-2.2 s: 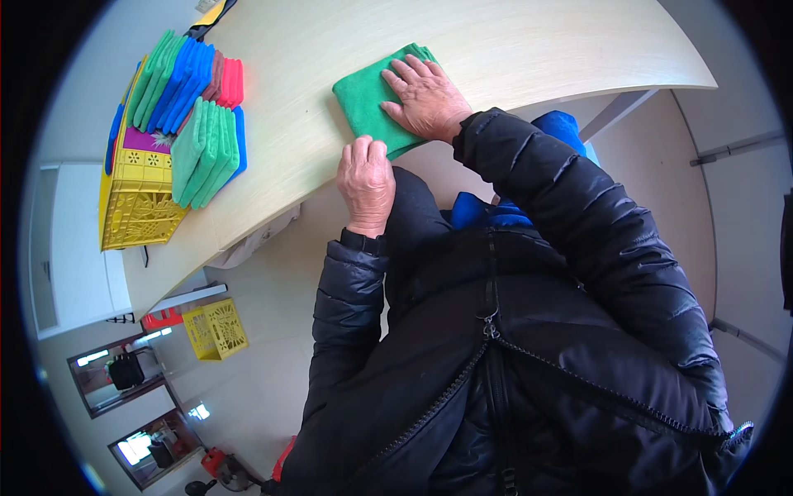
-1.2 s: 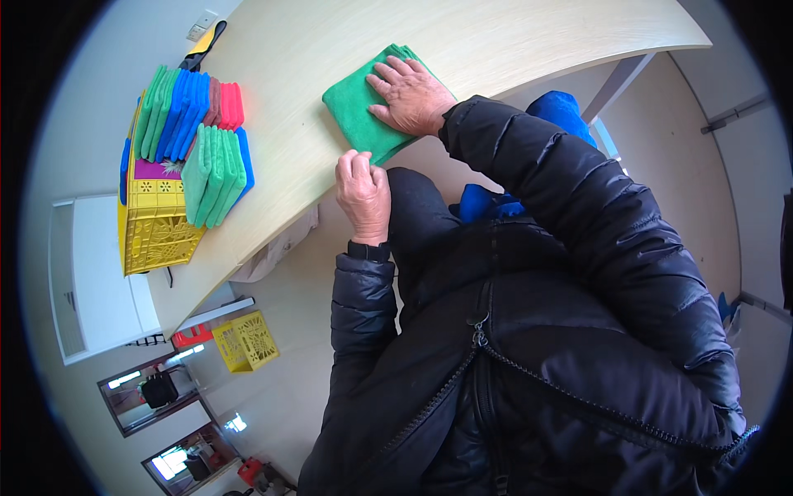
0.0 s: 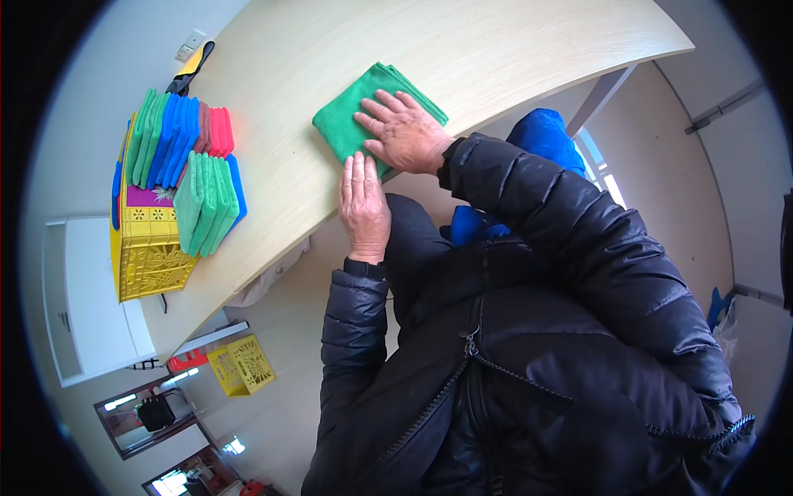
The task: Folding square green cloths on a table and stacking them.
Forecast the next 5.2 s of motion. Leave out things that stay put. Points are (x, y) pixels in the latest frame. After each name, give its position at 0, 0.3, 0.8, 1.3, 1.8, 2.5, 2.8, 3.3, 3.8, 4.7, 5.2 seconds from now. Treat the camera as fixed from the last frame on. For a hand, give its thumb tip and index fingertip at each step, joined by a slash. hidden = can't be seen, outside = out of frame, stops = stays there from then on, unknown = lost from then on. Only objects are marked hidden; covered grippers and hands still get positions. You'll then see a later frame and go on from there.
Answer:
green cloth: (377, 119) (372, 120) (373, 121) (376, 125) (376, 124) (382, 119) (377, 120) (382, 117) (379, 118) (396, 124) (396, 129)
left hand: (374, 179)/(368, 158) (373, 176)/(364, 157) (362, 139)/(339, 119) (358, 122)/(337, 105) (366, 142)/(340, 121) (393, 171)/(364, 141) (389, 175)/(364, 144) (392, 172)/(371, 143) (385, 180)/(372, 149) (390, 136)/(370, 112) (378, 135)/(352, 113)
right hand: (366, 145)/(360, 113) (384, 118)/(384, 87) (365, 120)/(364, 87) (359, 128)/(358, 93) (370, 118)/(374, 81) (361, 145)/(356, 110) (391, 128)/(388, 96) (380, 135)/(373, 103) (422, 115)/(418, 86) (398, 124)/(396, 92) (408, 114)/(405, 80)

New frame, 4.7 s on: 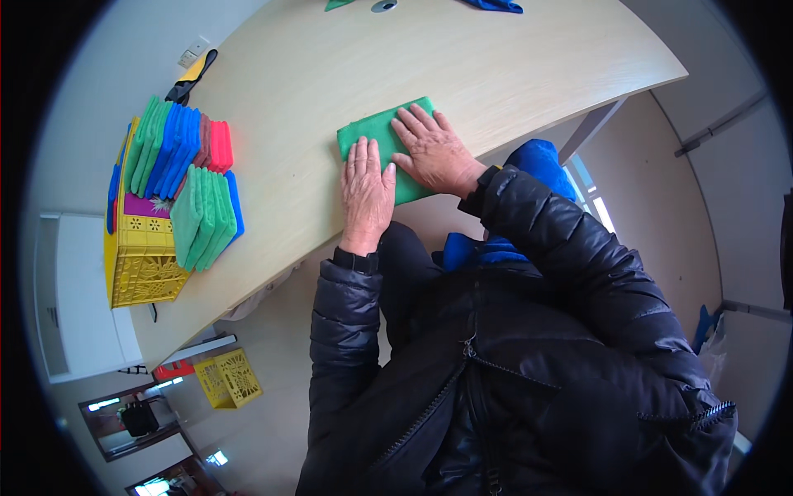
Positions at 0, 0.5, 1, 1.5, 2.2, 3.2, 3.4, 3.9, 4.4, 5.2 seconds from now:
green cloth: (394, 151) (394, 157) (394, 153) (388, 154) (386, 141) (394, 143) (392, 151) (384, 142) (378, 146) (386, 158)
left hand: (388, 163)/(369, 138) (376, 161)/(352, 138) (383, 153)/(363, 129) (418, 187)/(396, 153) (406, 163)/(377, 139) (391, 155)/(367, 132) (404, 162)/(372, 135) (397, 182)/(374, 146) (385, 163)/(358, 141) (390, 181)/(364, 156)
right hand: (397, 152)/(395, 119) (406, 142)/(405, 107) (396, 144)/(395, 110) (401, 137)/(396, 108) (403, 137)/(402, 105) (392, 156)/(387, 125) (396, 150)/(393, 118) (400, 157)/(402, 127) (380, 156)/(372, 127) (366, 153)/(356, 122)

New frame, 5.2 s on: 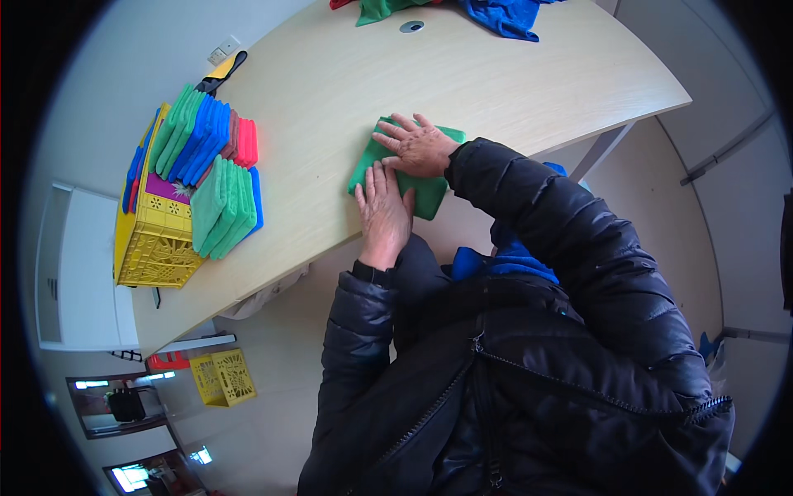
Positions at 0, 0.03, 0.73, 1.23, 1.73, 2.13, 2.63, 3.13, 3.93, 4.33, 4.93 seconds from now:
green cloth: (406, 167) (406, 169) (404, 168) (405, 167) (402, 164) (403, 167) (362, 231) (194, 211) (204, 195) stops
right hand: (388, 161)/(380, 132) (385, 163)/(377, 135) (406, 170)/(398, 140) (397, 192)/(388, 160) (396, 194)/(387, 162) (418, 160)/(415, 128) (388, 217)/(373, 184) (429, 169)/(422, 145) (435, 170)/(426, 148) (515, 52)/(516, 43) outside

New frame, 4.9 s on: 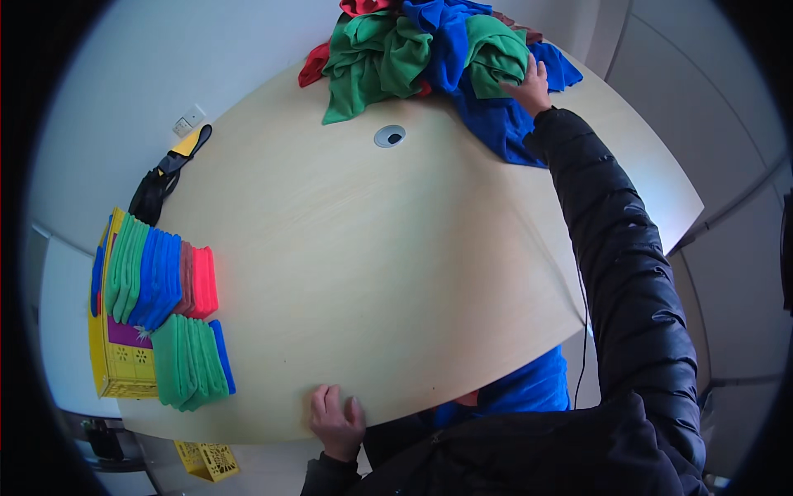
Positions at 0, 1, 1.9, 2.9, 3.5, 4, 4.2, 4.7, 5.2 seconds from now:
green cloth: hidden hidden hidden (455, 263) (434, 272) (434, 337) (452, 323) (381, 318) (373, 368)
green cloth: (496, 55) (525, 197) (452, 347) (470, 330) (456, 355) (493, 351) (523, 307) (612, 247) (626, 330)
blue cloth: (499, 124) (499, 124) (501, 167) (613, 225) outside stops
left hand: (352, 400)/(336, 388) (353, 398)/(339, 387) (410, 382)/(393, 375) (395, 379)/(379, 372) (346, 385)/(339, 380) (381, 368)/(359, 348) (394, 358)/(369, 344) (307, 347)/(296, 342) (288, 367)/(279, 353)
right hand: (499, 85)/(530, 54) (495, 279)/(485, 276) (495, 202)/(501, 170) (615, 181)/(614, 174) (531, 355)/(523, 345) (565, 249)/(559, 240) (584, 138)/(571, 133) (680, 41)/(668, 40) (467, 268)/(447, 233)

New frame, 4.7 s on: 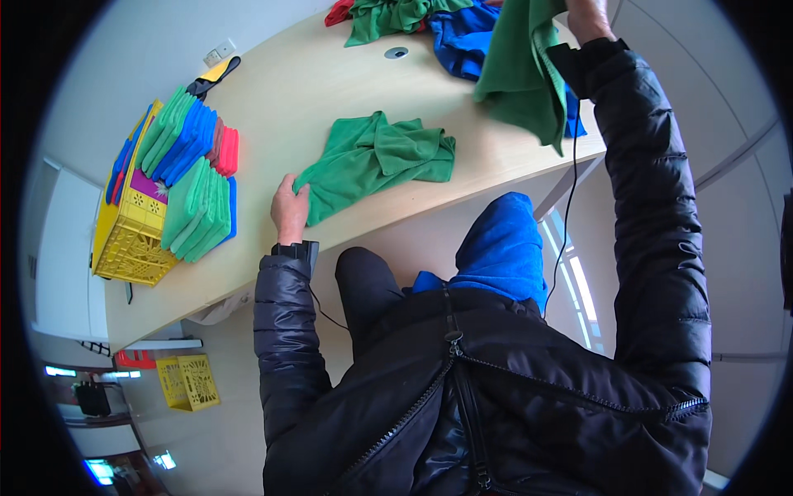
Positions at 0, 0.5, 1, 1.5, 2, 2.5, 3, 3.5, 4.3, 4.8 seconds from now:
green cloth: (372, 161) (361, 166) (357, 175) (368, 135) (399, 183) (387, 147) (387, 149) (384, 156) (364, 163) (347, 68)
green cloth: (523, 68) (539, 92) stops
left hand: (307, 185)/(299, 184) (300, 144)/(295, 140) (280, 148)/(269, 140) (261, 166)/(258, 172) (277, 211)/(268, 220) (284, 135)/(286, 132) (293, 187)/(287, 189) (290, 219)/(291, 225) (237, 197)/(245, 198) (165, 130)/(175, 123)
right hand: outside (430, 78)/(420, 64) (424, 108)/(411, 105) (535, 9)/(522, 3) (567, 99)/(558, 99) (550, 106)/(540, 99) (550, 111)/(537, 103) (556, 128)/(543, 119) (561, 134)/(561, 139) (551, 4)/(545, 7)

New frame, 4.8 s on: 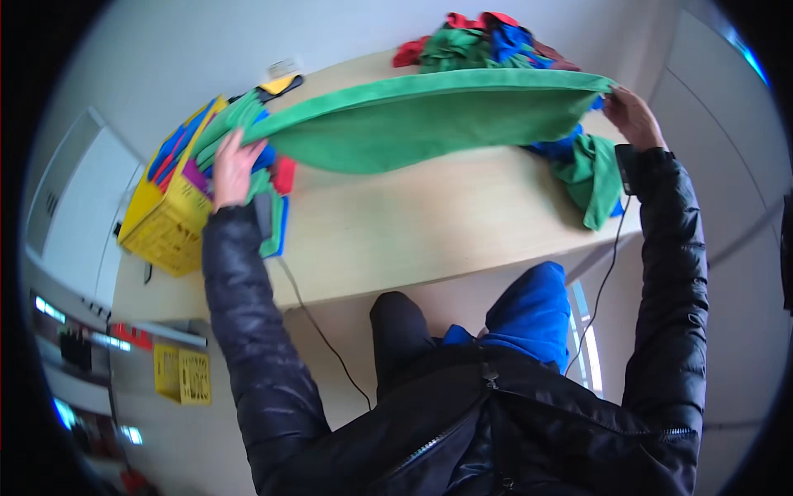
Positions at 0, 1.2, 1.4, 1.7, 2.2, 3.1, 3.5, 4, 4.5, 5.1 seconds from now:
green cloth: (428, 118) (460, 239) (457, 244) (454, 245) (451, 248) (448, 228) (454, 198) (480, 242) (479, 242) (447, 147)
left hand: (238, 128)/(249, 125) (442, 198)/(442, 191) (438, 203)/(438, 196) (435, 207)/(437, 198) (429, 209)/(431, 204) (435, 284)/(425, 278) (368, 280)/(360, 275) (319, 281)/(294, 272) (289, 301)/(260, 289) (319, 108)/(315, 104)
right hand: (615, 87)/(610, 90) (461, 206)/(446, 193) (453, 210)/(443, 198) (450, 213)/(444, 203) (446, 211)/(437, 197) (460, 163)/(450, 155) (508, 110)/(502, 106) (579, 128)/(569, 121) (615, 141)/(607, 142) (545, 72)/(540, 73)

